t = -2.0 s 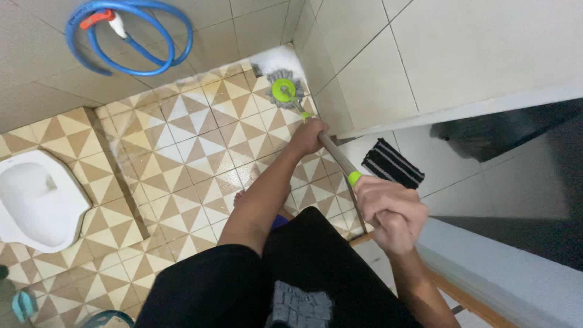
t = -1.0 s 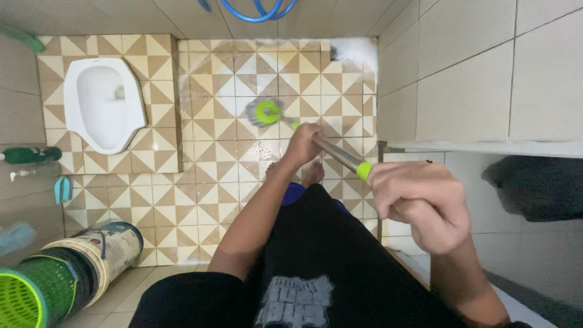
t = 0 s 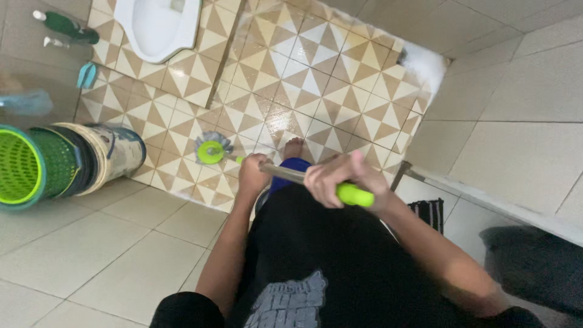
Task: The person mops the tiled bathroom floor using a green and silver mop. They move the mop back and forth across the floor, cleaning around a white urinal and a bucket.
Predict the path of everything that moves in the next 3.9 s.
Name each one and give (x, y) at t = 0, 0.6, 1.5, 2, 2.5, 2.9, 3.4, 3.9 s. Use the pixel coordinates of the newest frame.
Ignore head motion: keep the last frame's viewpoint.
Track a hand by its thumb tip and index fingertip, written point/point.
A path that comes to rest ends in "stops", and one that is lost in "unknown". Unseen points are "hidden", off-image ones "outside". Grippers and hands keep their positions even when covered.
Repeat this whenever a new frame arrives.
green and silver mop: (270, 169) (257, 133) (54, 183) (9, 213) (154, 194) (256, 100) (222, 161) (260, 153)
left hand: (271, 164)/(270, 166) (276, 122)/(270, 128) (105, 163)/(101, 157) (84, 181)/(82, 192) (204, 179)/(198, 183) (288, 94)/(280, 93) (248, 157)/(249, 155) (276, 146)/(273, 147)
right hand: (358, 152)/(344, 206) (309, 208)/(344, 208) (5, 254)/(34, 255) outside (135, 248)/(187, 262) (221, 184)/(253, 193) (284, 162)/(312, 178) (350, 213)/(369, 233)

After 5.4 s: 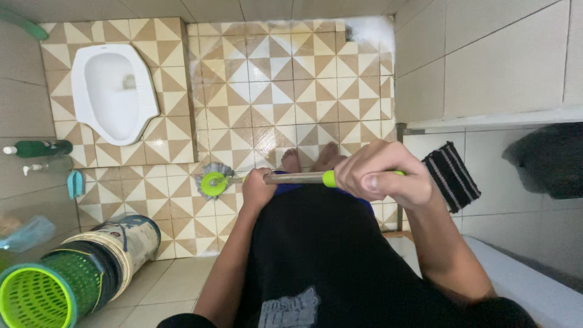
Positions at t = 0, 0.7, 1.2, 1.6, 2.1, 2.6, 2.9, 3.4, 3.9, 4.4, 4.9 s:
green and silver mop: (273, 179) (362, 101) (322, 148) (396, 108) (463, 49) (376, 116) (422, 92) (477, 63) (366, 134) (471, 112) (480, 101)
left hand: (273, 177)/(272, 177) (361, 105)/(357, 100) (312, 156)/(312, 158) (372, 116)/(365, 123) (429, 66)/(421, 65) (349, 132)/(341, 132) (384, 110)/(378, 109) (431, 84)/(427, 76) (341, 146)/(332, 145) (409, 132)/(409, 120) (417, 115)/(423, 107)
right hand: (374, 181)/(397, 196) (422, 187)/(441, 204) (472, 121)/(482, 137) outside outside (553, 79)/(552, 108) outside outside (513, 92)/(517, 113) outside outside

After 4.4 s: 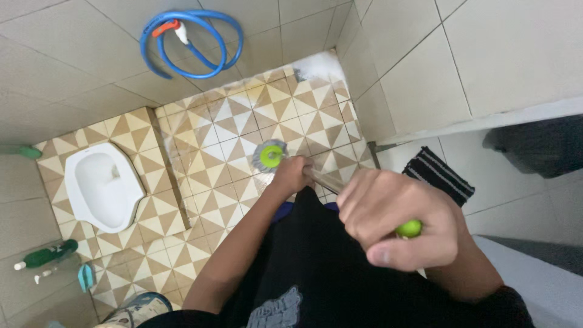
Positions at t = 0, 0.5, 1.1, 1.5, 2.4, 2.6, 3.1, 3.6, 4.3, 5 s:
green and silver mop: (312, 173) (315, 163) (267, 184) (321, 166) (277, 179) (307, 176) (319, 172) (289, 169) (358, 136) (279, 180)
left hand: (312, 180)/(309, 169) (310, 165)/(314, 157) (270, 172)/(267, 181) (329, 156)/(317, 161) (282, 177)/(277, 181) (313, 182)/(312, 176) (327, 171)/(323, 171) (295, 173)/(290, 172) (361, 137)/(360, 135) (282, 182)/(283, 183)
right hand: (382, 251)/(408, 250) (361, 238)/(401, 231) (307, 241)/(341, 238) (316, 265)/(356, 251) (336, 210)/(363, 217) (376, 242)/(411, 243) (362, 268)/(397, 245) (365, 192)/(389, 201) (418, 197)/(436, 214) (350, 186)/(373, 204)

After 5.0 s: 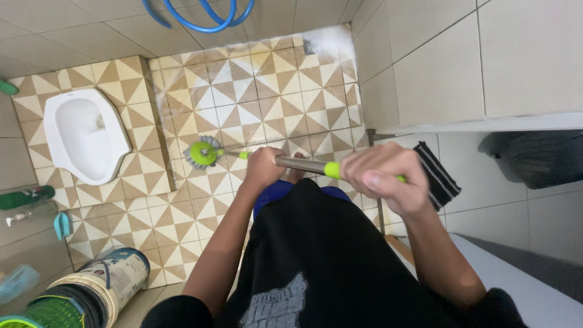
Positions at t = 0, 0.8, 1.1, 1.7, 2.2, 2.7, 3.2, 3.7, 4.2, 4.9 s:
green and silver mop: (284, 161) (360, 139) (289, 162) (350, 110) (288, 153) (273, 176) (260, 158) (172, 209) (159, 242) (241, 153)
left hand: (283, 162)/(284, 163) (366, 137)/(362, 138) (299, 161)/(293, 164) (355, 109)/(354, 109) (291, 151)/(290, 150) (293, 169)/(286, 171) (295, 141)/(288, 143) (215, 198)/(211, 199) (195, 220)/(194, 224) (275, 136)/(268, 138)
right hand: (372, 180)/(392, 201) (525, 293)/(529, 266) (391, 194)/(410, 207) (396, 189)/(429, 202) (384, 186)/(400, 200) (349, 216)/(374, 240) (236, 246)/(272, 254) (164, 172)/(207, 191) (147, 224)/(189, 238) (209, 222)/(229, 243)

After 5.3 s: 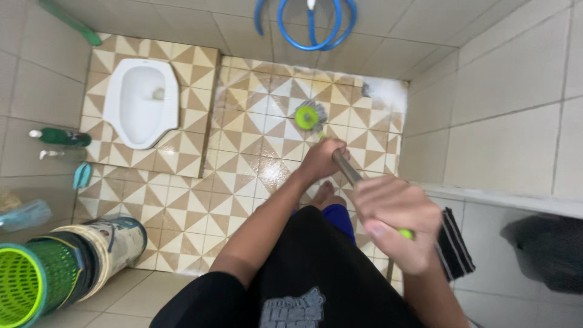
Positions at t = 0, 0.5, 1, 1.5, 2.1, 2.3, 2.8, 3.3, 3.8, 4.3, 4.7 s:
green and silver mop: (340, 159) (261, 173) (264, 123) (329, 92) (334, 131) (308, 144) (389, 111) (451, 124) (355, 155) (419, 147) (405, 153)
left hand: (348, 159)/(341, 161) (275, 172)/(271, 175) (270, 121)/(270, 126) (335, 100)/(330, 102) (330, 138)/(330, 138) (301, 152)/(303, 154) (379, 117)/(375, 116) (434, 133)/(427, 133) (331, 163)/(331, 165) (402, 154)/(394, 149) (384, 159)/(380, 152)
right hand: (375, 227)/(391, 240) (338, 168)/(356, 188) (310, 158)/(331, 175) (358, 124)/(370, 153) (486, 188)/(481, 216) (409, 162)/(421, 188) (452, 167)/(462, 191) outside/(569, 238) (494, 170)/(495, 198) (466, 211)/(496, 225) (480, 221)/(496, 242)

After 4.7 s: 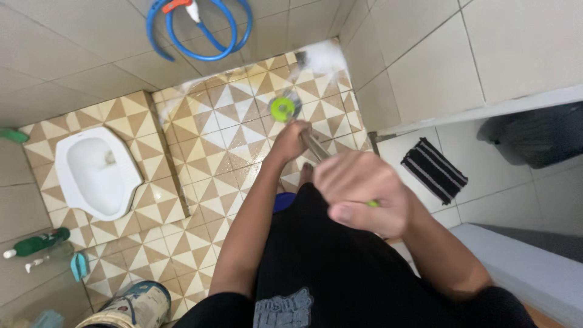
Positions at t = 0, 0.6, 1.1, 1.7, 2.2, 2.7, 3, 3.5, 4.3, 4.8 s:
green and silver mop: (309, 139) (253, 187) (307, 171) (274, 182) (312, 178) (313, 168) (280, 173) (307, 170) (225, 227) (222, 220)
left hand: (313, 140)/(307, 135) (258, 180)/(255, 182) (318, 162)/(310, 162) (279, 173)/(274, 168) (319, 174)/(305, 172) (317, 157)/(315, 160) (283, 165)/(279, 167) (311, 165)/(308, 159) (248, 212)/(249, 211) (242, 207)/(243, 209)
right hand: (340, 209)/(373, 214) (323, 204)/(350, 220) (291, 280)/(332, 273) (356, 205)/(379, 220) (358, 264)/(395, 265) (332, 264)/(368, 255) (333, 213)/(362, 219) (361, 239)/(398, 248) (266, 280)/(295, 256) (244, 245)/(281, 235)

